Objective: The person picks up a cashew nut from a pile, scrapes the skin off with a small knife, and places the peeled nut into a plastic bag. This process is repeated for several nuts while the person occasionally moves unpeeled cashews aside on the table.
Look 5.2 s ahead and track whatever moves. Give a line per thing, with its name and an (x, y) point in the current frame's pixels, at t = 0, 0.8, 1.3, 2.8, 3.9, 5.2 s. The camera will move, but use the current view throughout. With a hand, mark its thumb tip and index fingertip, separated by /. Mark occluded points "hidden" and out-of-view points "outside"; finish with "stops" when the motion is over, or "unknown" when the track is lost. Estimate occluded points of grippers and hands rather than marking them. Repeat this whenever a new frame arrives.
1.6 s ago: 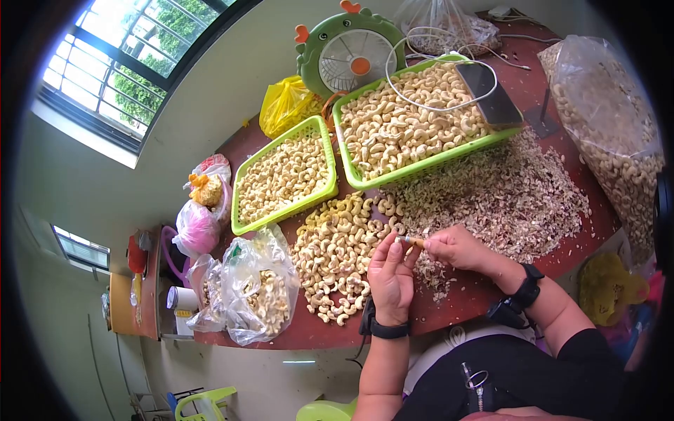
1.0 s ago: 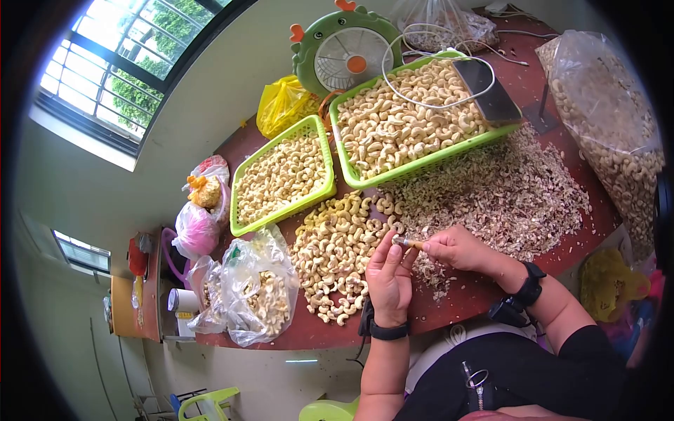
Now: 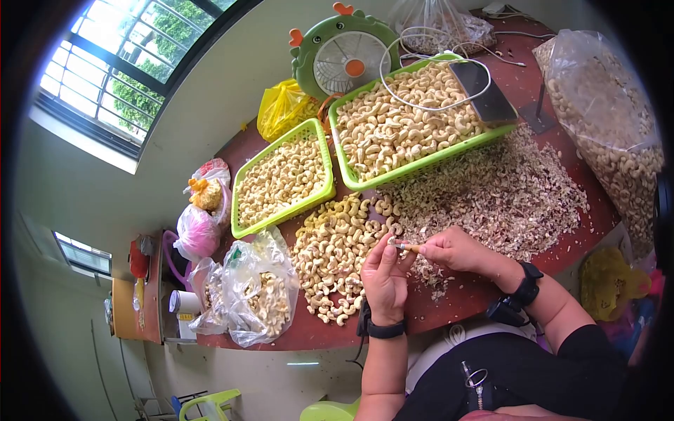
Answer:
small wooden-handled knife: (410, 247) (408, 242) hidden (414, 234) (416, 236) (418, 228)
left hand: (390, 249)/(390, 235) (386, 248)/(382, 234) (394, 247)/(392, 233) (323, 297)/(313, 281) (339, 284)/(327, 271) (408, 233)/(405, 227)

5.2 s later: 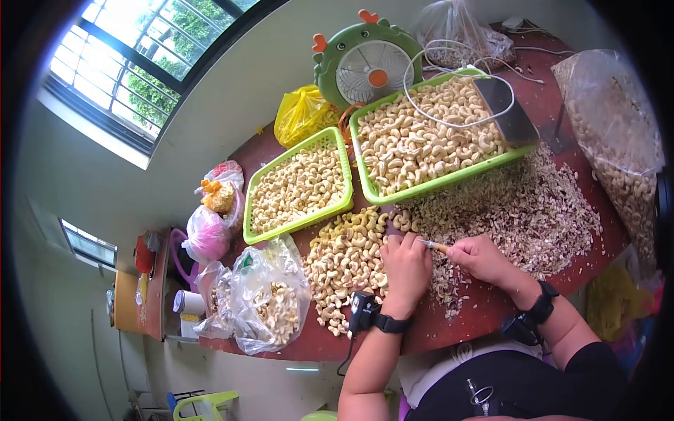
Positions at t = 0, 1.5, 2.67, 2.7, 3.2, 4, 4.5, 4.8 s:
small wooden-handled knife: (438, 246) (419, 237) (418, 244) (418, 244) (419, 244) (422, 244) stops
left hand: (427, 251)/(424, 244) (394, 240)/(390, 227) (395, 242)/(395, 228) (395, 242)/(395, 228) (392, 240)/(392, 226) (405, 249)/(402, 226) stops
right hand: (448, 251)/(458, 265) (429, 242)/(442, 259) (427, 248)/(441, 262) (427, 249)/(441, 262) (428, 247)/(442, 262) (433, 248)/(445, 263) stops

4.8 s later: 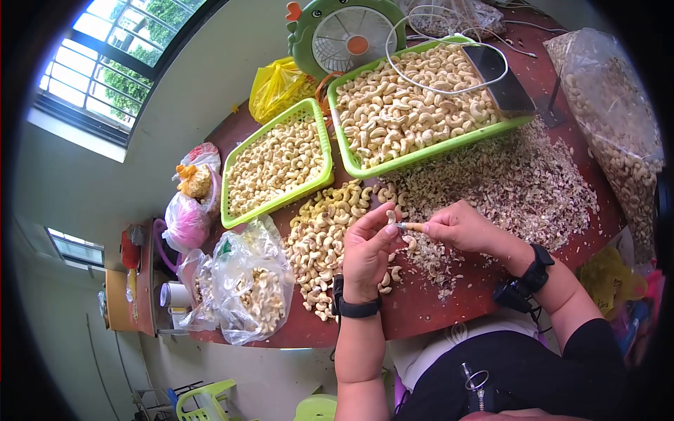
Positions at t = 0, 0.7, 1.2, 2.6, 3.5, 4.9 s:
small wooden-handled knife: (411, 226) (414, 223) (414, 229) (418, 220) (417, 221) (421, 207)
right hand: (423, 229)/(435, 243) (425, 227)/(440, 243) (425, 232)/(443, 247) (431, 224)/(445, 242) (429, 224)/(444, 243) (431, 213)/(444, 232)

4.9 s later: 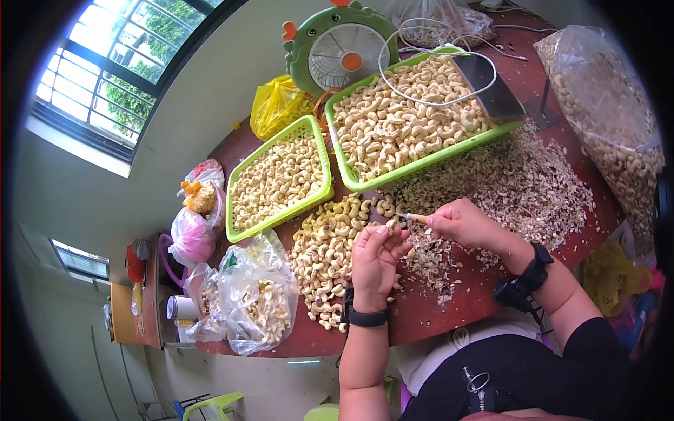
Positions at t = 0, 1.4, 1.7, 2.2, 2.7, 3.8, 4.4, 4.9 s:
small wooden-handled knife: (416, 217) (410, 229) (409, 228) (412, 223) (412, 226) hidden (418, 206) (418, 212)
left hand: (383, 232)/(386, 226) (390, 231)/(383, 229) (390, 233)/(381, 235) (396, 234)/(386, 240) (386, 229)/(377, 220) (381, 233)/(374, 226) (263, 229)/(244, 224) (386, 242)/(383, 239)

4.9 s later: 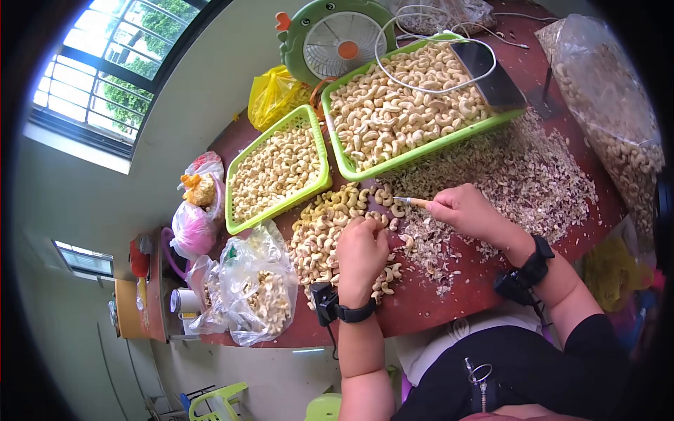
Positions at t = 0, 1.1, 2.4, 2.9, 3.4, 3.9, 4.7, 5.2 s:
small wooden-handled knife: (415, 202) (408, 220) (407, 224) (408, 228) (412, 218) (411, 213) (418, 199) (415, 208)
cashew nut: hidden (383, 213) (389, 218) (389, 222) (395, 226) (380, 214) hidden hidden
left hand: (383, 232)/(381, 229) (386, 226)/(379, 200) (395, 231)/(391, 206) (391, 232)/(390, 207) (396, 235)/(399, 218) (375, 221)/(379, 204) (331, 204)/(329, 198) (392, 226)/(393, 220)
right hand: (429, 207)/(444, 217) (420, 225)/(436, 237) (420, 227)/(436, 240) (420, 231)/(435, 241) (424, 221)/(438, 234) (424, 218)/(437, 232) (432, 204)/(444, 217) (427, 212)/(442, 223)

